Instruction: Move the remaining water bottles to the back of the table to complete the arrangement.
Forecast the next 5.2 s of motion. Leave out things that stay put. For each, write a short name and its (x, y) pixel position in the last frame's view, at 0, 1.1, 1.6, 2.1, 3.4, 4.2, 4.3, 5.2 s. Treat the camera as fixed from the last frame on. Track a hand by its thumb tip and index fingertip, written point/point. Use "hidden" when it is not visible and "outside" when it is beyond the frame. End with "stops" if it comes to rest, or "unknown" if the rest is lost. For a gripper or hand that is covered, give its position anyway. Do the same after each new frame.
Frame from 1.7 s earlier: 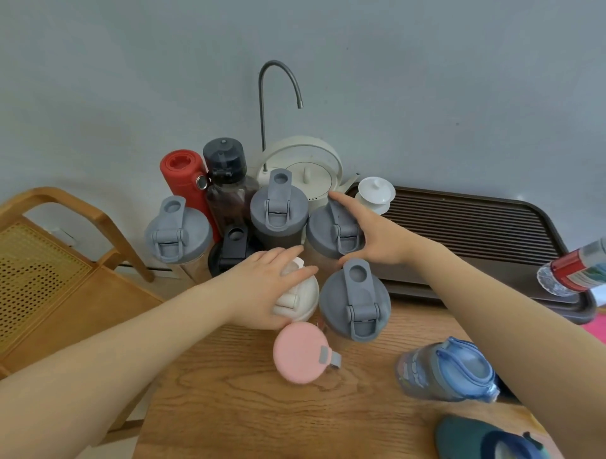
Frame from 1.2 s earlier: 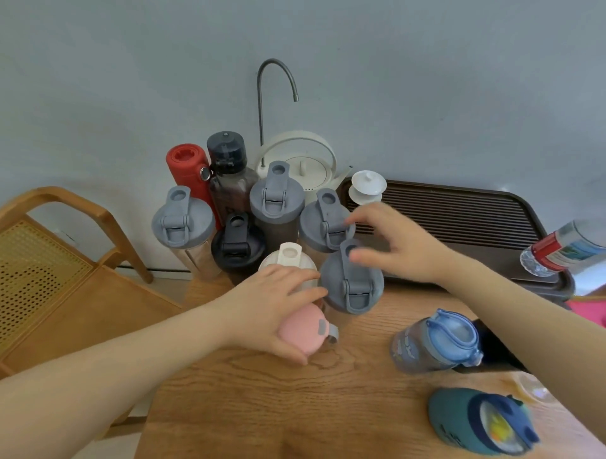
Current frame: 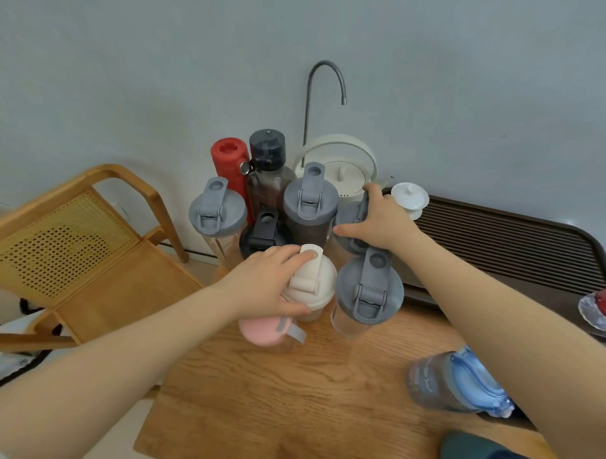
small pink-lidded bottle: (267, 330) (245, 319) (187, 311) (184, 316) (182, 343) stops
white shaker bottle: (310, 284) (284, 279) (254, 335) (256, 335) (289, 364) (274, 341) stops
short black shaker bottle: (265, 237) (265, 237) (265, 237) (253, 246) (247, 293) (255, 272) (257, 280) (257, 280)
clear shaker with gray lid: (366, 293) (366, 293) (366, 293) (366, 293) (341, 302) (298, 267) (299, 269) (302, 271)
left hand: (311, 305)/(317, 247) (254, 342)/(270, 279) (202, 335)/(213, 273) (202, 346)/(215, 278) (290, 362)/(297, 314) (277, 314)/(274, 258) (278, 315)/(277, 245) (275, 324)/(291, 255)
right hand: (334, 229)/(361, 188) (291, 305)/(298, 245) (271, 359)/(276, 291) (240, 238)/(261, 200) (330, 319)/(353, 277) (279, 267)/(306, 233) (280, 274)/(305, 235) (337, 244)/(348, 197)

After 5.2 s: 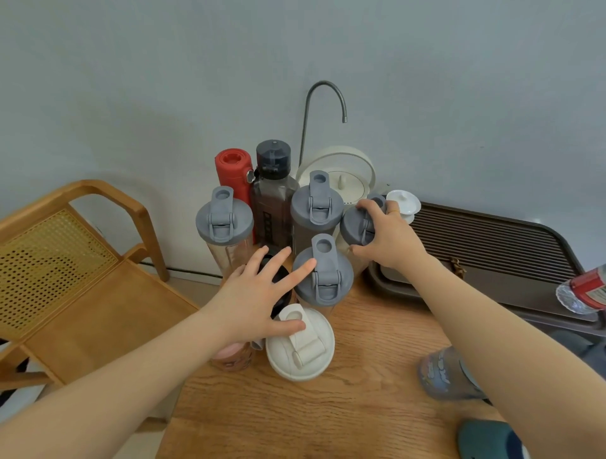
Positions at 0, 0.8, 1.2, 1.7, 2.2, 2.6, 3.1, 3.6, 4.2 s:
small pink-lidded bottle: (234, 354) (234, 354) (234, 354) (234, 354) (234, 354) (234, 354) (234, 354) (208, 350) (194, 390)
short black shaker bottle: (279, 287) (279, 287) (279, 287) (274, 288) (230, 257) (249, 264) (275, 284) (247, 295) (238, 318)
clear shaker with gray lid: (323, 275) (323, 275) (323, 275) (315, 278) (282, 266) (278, 242) stops
gray-lidded shaker with red print: (361, 230) (370, 280) (370, 286) (372, 280) stops
left hand: (306, 329)/(316, 260) (305, 329)/(314, 261) (280, 295)/(286, 248) (276, 313)/(289, 251) (232, 279)/(252, 194) (254, 289)/(269, 190) (273, 320)/(274, 208) (228, 372)/(223, 309) (202, 374)/(221, 320)
right hand: (349, 249)/(356, 204) (368, 296)/(365, 228) (355, 301)/(384, 223) (318, 303)/(296, 242) (281, 283)/(269, 230) (289, 217)/(285, 187) (265, 301)/(270, 226) (230, 309)/(244, 243) (215, 323)/(231, 264)

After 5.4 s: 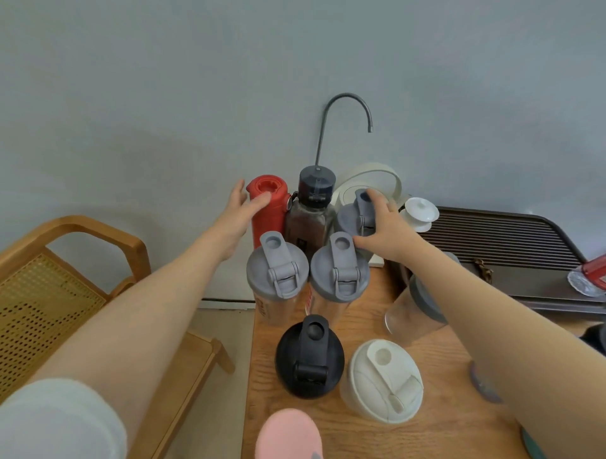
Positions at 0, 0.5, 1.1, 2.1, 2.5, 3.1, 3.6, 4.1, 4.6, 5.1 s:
white shaker bottle: (382, 381) (382, 381) (382, 381) (382, 381) (373, 387) (334, 354) (353, 365) stops
short black shaker bottle: (310, 358) (310, 358) (310, 358) (310, 358) (318, 353) (280, 339) (287, 357) stops
gray-lidded shaker with red print: (419, 308) (419, 308) (417, 302) (399, 276) stops
tall black shaker bottle: (596, 338) (596, 338) (596, 338) (596, 338) (596, 338) (596, 338) (596, 338) (596, 338) (596, 338) outside
left hand: (271, 192)/(245, 179) (285, 212)/(265, 191) (283, 277)/(245, 238) (306, 339)/(279, 332) (318, 402)/(318, 321) (292, 375)/(270, 298) (298, 325)/(284, 291) (591, 396)/(584, 339) outside outside
right hand: (346, 238)/(365, 188) (349, 235)/(366, 197) (405, 304)/(430, 242) (375, 398)/(353, 331) (398, 434)/(355, 337) (325, 385)/(342, 297) (354, 378)/(385, 303) outside outside outside

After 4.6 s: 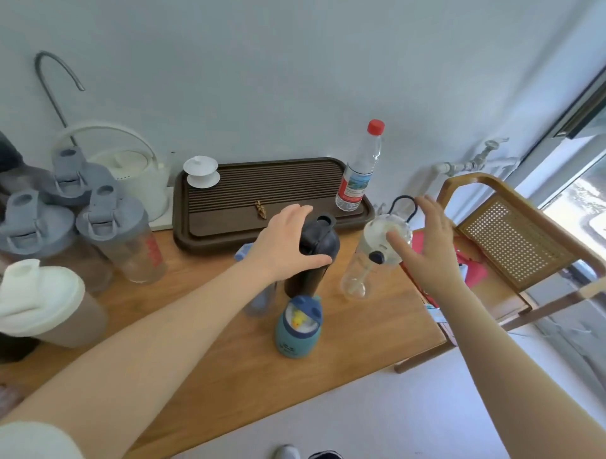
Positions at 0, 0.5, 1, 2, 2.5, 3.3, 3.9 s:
tall black shaker bottle: (314, 254) (319, 252) (278, 205) (108, 302) (99, 304) (102, 290) (104, 308)
clear straw bottle with white lid: (376, 251) (382, 249) (361, 176) (158, 253) (161, 255) (151, 258) (162, 257)
left hand: (332, 257)/(311, 201) (342, 258)/(320, 208) (284, 195)/(279, 108) (74, 297)/(113, 245) (79, 316)/(92, 234) (81, 296)/(84, 230) (55, 277)/(113, 268)
right hand: (385, 227)/(410, 197) (360, 266)/(385, 235) (346, 173)/(357, 143) (135, 279)/(180, 240) (161, 293)/(171, 238) (142, 264)/(138, 214) (160, 269)/(137, 212)

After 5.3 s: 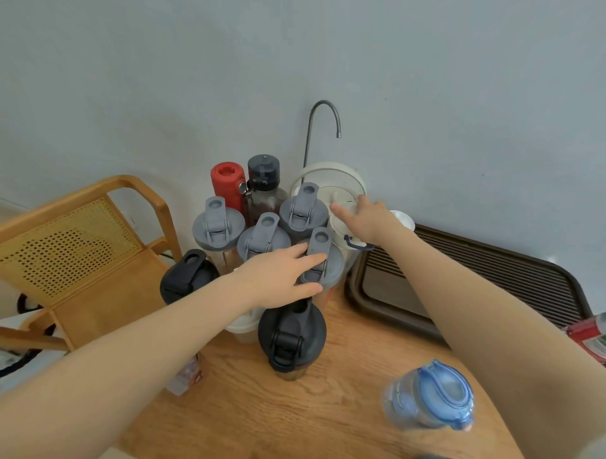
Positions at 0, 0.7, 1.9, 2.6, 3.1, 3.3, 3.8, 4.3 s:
gray-lidded shaker with red print: (323, 265) (311, 263) (342, 279) (332, 269) (332, 282) (330, 280) (327, 280) (324, 282)
left hand: (323, 282)/(330, 247) (287, 324)/(293, 273) (346, 294)/(351, 251) (321, 276)/(352, 264) (317, 285)/(334, 285) (324, 289)/(340, 278) (319, 291)/(336, 282) (318, 282)/(331, 246)
right hand: (330, 205)/(358, 203) (308, 280)/(307, 240) (346, 212)/(358, 188) (335, 223)/(350, 197) (332, 219)/(350, 195) (329, 225)/(348, 198) (339, 242)/(340, 205) (342, 227)/(359, 193)

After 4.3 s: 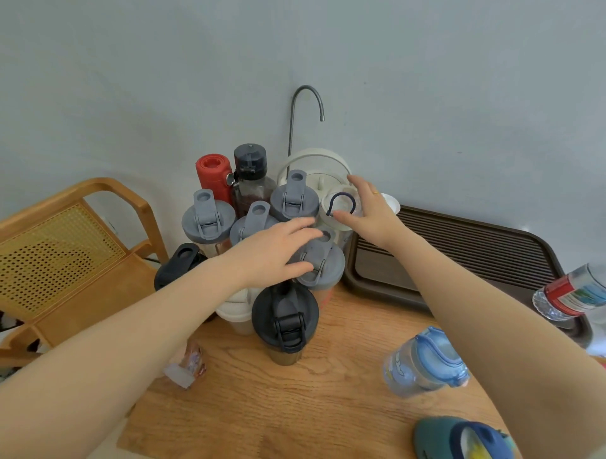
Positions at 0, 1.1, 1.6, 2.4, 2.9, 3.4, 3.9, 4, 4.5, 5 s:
small pink-lidded bottle: (186, 365) (186, 365) (186, 365) (176, 349) (182, 335) (163, 323) (163, 323) (163, 323) (178, 336) (191, 324)
teal bottle with blue lid: (461, 439) (461, 439) (446, 442) (267, 388) (230, 345) (239, 346) stops
clear bottle with light blue lid: (424, 363) (424, 363) (424, 363) (424, 363) (424, 363) (424, 363) (404, 367) (374, 382) (250, 383) (272, 369)
left hand: (315, 263)/(325, 228) (265, 335)/(285, 303) (313, 412)/(334, 381) (178, 367)/(165, 304) (172, 364)/(177, 298) (219, 367)/(229, 303) (240, 382)/(250, 333) (234, 385)/(241, 338) (164, 371)/(163, 292) (158, 370)/(142, 291)
right hand: (333, 210)/(346, 176) (376, 301)/(378, 269) (440, 457)/(476, 416) (233, 413)/(246, 353) (195, 360)/(209, 313) (318, 332)/(330, 314) (381, 367)/(418, 333) (357, 382)/(389, 346) (225, 393)/(262, 341) (220, 400)/(304, 368)

